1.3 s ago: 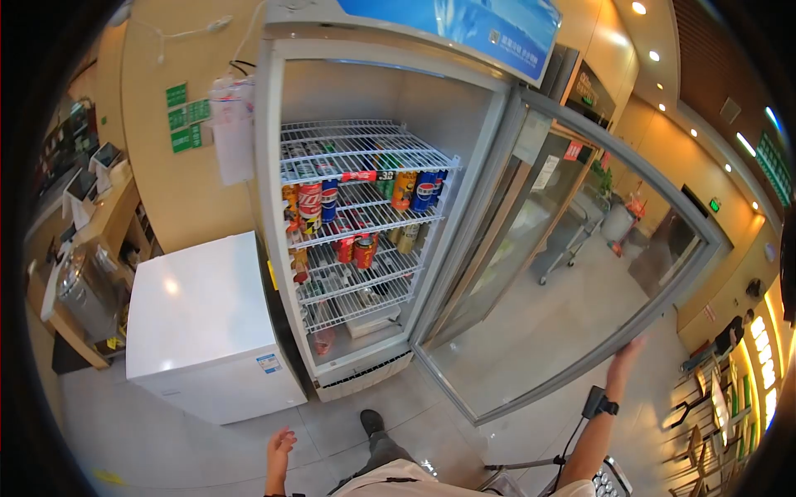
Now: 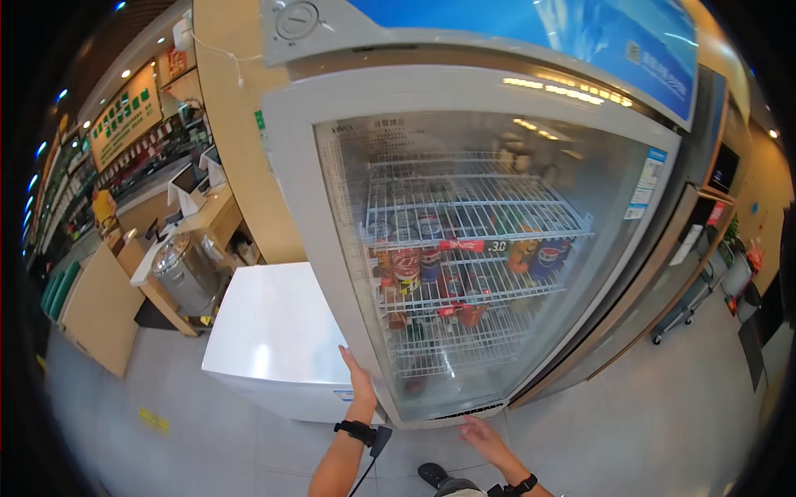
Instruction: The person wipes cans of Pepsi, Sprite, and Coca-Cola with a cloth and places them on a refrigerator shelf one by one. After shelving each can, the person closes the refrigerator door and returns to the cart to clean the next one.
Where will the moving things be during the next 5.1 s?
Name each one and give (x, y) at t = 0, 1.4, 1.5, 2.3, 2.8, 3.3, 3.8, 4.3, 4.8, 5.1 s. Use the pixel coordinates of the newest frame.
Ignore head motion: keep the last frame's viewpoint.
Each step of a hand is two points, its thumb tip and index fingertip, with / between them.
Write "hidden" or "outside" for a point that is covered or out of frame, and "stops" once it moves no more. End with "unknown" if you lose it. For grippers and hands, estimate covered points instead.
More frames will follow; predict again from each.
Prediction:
right hand: (464, 431)/(465, 417) outside unknown

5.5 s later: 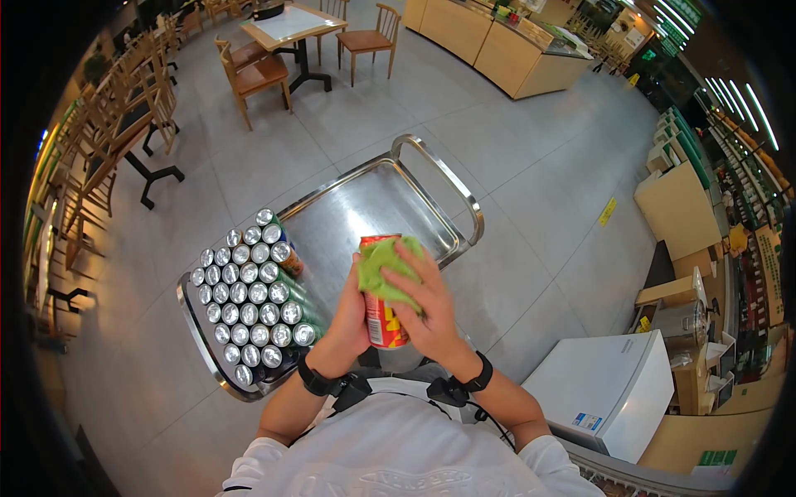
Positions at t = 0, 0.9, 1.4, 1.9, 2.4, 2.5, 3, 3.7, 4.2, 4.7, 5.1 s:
red Coca-Cola can: (387, 296) (411, 317) (381, 275) (421, 311) (406, 303) (407, 302) (407, 285) (406, 293) (396, 294) (407, 315) (414, 330)
green cloth: (389, 270) (415, 278) (377, 309) (403, 301) (470, 253) (443, 264) (399, 318) (387, 327) (385, 340) (404, 311) (434, 272)
left hand: (353, 257)/(392, 255) (387, 274)/(406, 266) (343, 248)/(384, 255) (403, 290)/(414, 268) (377, 263)/(416, 278) (383, 264)/(416, 272) (378, 259)/(417, 278) (375, 262)/(412, 276) (367, 260)/(395, 267) (376, 269)/(416, 275) (388, 277)/(419, 287)
right hand: (398, 299)/(393, 263) (419, 301)/(424, 254) (395, 344)/(378, 311) (417, 313)/(401, 295) (487, 239)/(501, 220) (449, 260)/(461, 234) (401, 328)/(404, 289) (399, 338)/(400, 325) (387, 357)/(395, 345) (401, 327)/(421, 322) (421, 279)/(439, 275)

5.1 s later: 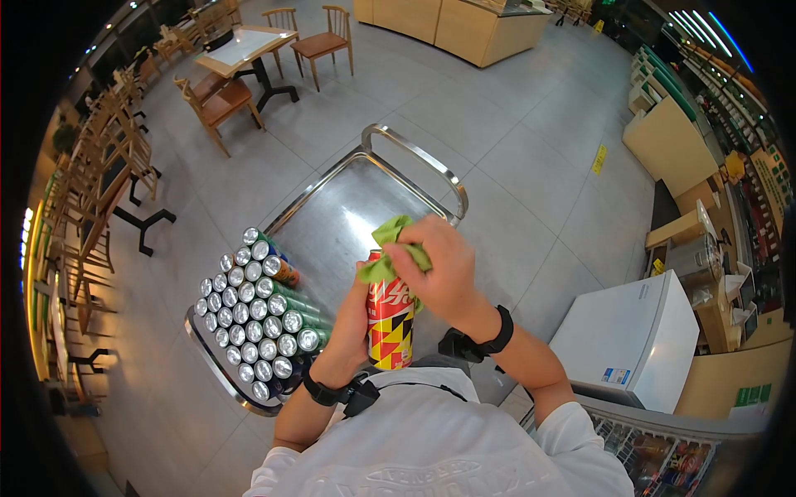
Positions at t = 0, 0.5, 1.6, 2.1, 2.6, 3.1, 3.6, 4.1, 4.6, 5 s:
red Coca-Cola can: (391, 313) (382, 314) (356, 275) (348, 269) (316, 256) (313, 240) (340, 244) (377, 279) (371, 286) (366, 302)
green cloth: (393, 251) (378, 279) (368, 354) (355, 273) (373, 275) (391, 283) (386, 228) (381, 243) (428, 237) (385, 279)
left hand: (359, 266)/(394, 270) (344, 259)/(383, 266) (333, 241)/(363, 254) (329, 239)/(347, 243) (303, 235)/(313, 235) (299, 225)/(309, 219) (331, 235)/(344, 220) (421, 302)/(378, 240) (390, 308)/(373, 256) (388, 320)/(381, 274)
right hand: (382, 260)/(398, 252) (372, 287)/(387, 282) (365, 356)/(379, 344) (368, 305)/(365, 284) (383, 291)/(376, 277) (393, 268)/(380, 255) (390, 240)/(395, 209) (406, 244)/(381, 251) (436, 247)/(439, 219) (402, 300)/(392, 281)

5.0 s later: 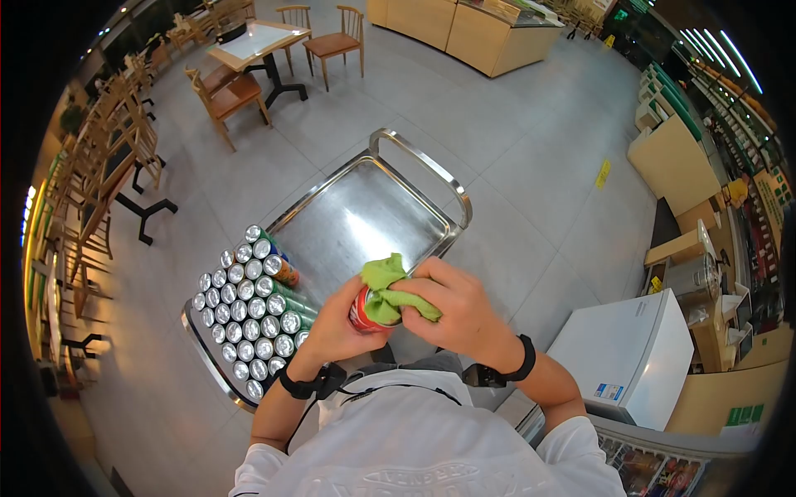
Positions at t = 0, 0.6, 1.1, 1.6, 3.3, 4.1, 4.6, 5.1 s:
glass refrigerator door: (641, 468) (641, 468) (641, 468) (641, 468) outside hidden (737, 430) outside
red Coca-Cola can: (369, 311) (376, 303) (356, 293) (355, 304) (621, 378) (637, 352) (640, 279) (650, 316)
green cloth: (392, 290) (394, 293) (409, 313) (402, 256) hidden hidden hidden hidden
left hand: (391, 329)/(387, 283) (391, 314)/(389, 272) (373, 309)/(378, 276) (376, 327)/(365, 289) (615, 347)/(611, 358) (636, 332)/(627, 347) (633, 272)/(627, 286) (647, 310)/(639, 326)
right hand: (407, 311)/(398, 292) (407, 302)/(403, 287) (399, 298)/(402, 303) (401, 239)/(398, 244) (622, 424)/(623, 425) (630, 419)/(630, 417) (619, 407)/(616, 412) (520, 414)/(510, 436)

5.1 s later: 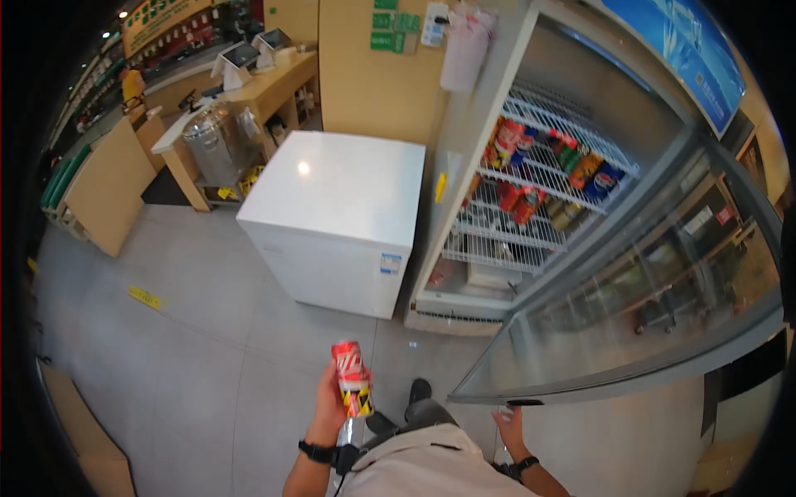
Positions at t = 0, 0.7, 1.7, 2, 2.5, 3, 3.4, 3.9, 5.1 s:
glass refrigerator door: (637, 292) (659, 288) (659, 288) (659, 288) (659, 288) (659, 288) (659, 288) (659, 288) (606, 187)
red Coca-Cola can: (353, 379) (383, 366) (569, 168) (567, 132) (537, 117) (528, 116) (546, 115) hidden hidden
left hand: (331, 361)/(355, 358) (375, 354)/(376, 337) (507, 265)/(498, 259) (488, 280)/(477, 275) (466, 295)/(457, 291) (462, 301)/(454, 297) (468, 322)/(462, 319) (462, 390)/(465, 387) (487, 309)/(478, 296)
right hand: (493, 412)/(511, 399) (493, 387)/(494, 381) (571, 160)/(560, 165) (559, 139)/(548, 136) (529, 143)/(522, 142) (526, 151)/(524, 147) (570, 172)/(573, 164) (707, 417)/(714, 416) (538, 364)/(540, 344)

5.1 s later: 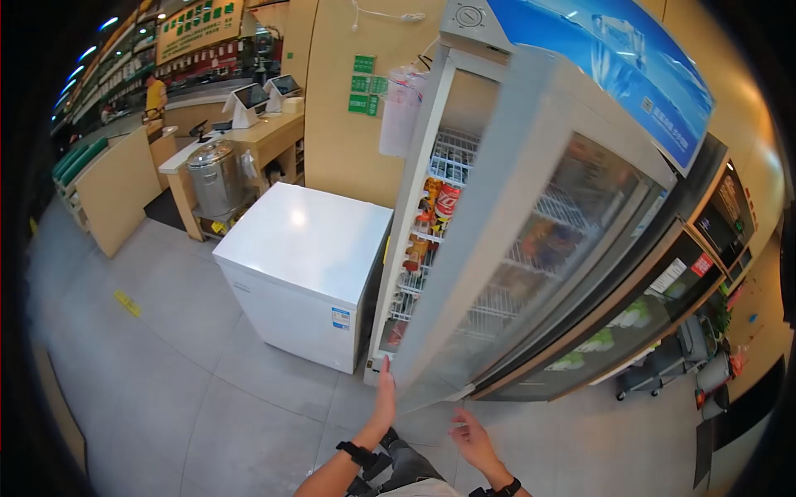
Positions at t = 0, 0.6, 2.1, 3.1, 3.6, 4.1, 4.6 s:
glass refrigerator door: (541, 248) (502, 214) hidden hidden hidden hidden hidden
left hand: (395, 368)/(395, 355) (377, 269)/(384, 269) outside unknown
right hand: (454, 430)/(460, 410) (454, 360)/(452, 347) outside unknown

